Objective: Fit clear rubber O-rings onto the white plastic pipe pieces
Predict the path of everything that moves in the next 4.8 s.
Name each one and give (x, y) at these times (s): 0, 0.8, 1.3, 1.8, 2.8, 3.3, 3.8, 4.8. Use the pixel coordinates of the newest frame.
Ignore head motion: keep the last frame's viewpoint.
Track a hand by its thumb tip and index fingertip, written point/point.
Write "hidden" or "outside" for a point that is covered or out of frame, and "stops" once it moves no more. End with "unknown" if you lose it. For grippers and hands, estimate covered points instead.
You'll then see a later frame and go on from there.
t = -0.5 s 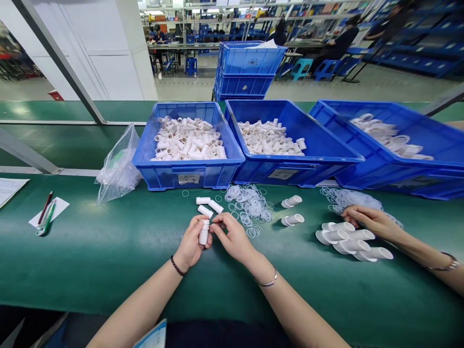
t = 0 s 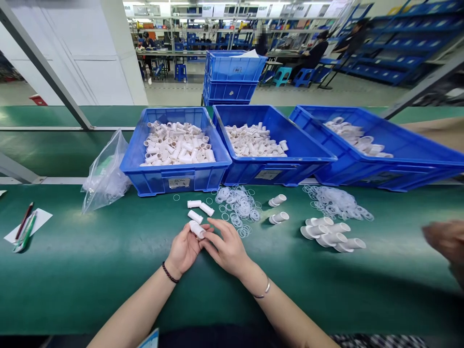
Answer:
white plastic pipe piece: (196, 229) (197, 214) stops
left hand: (191, 221)/(203, 224) (196, 231)/(199, 219) (197, 227)/(196, 215) (196, 229)/(197, 218) (193, 228)/(188, 218) (193, 226)/(190, 220) stops
right hand: (207, 240)/(202, 235) (297, 213)/(301, 213) (219, 242)/(209, 240) (201, 254)/(196, 248) (202, 271)/(197, 257) stops

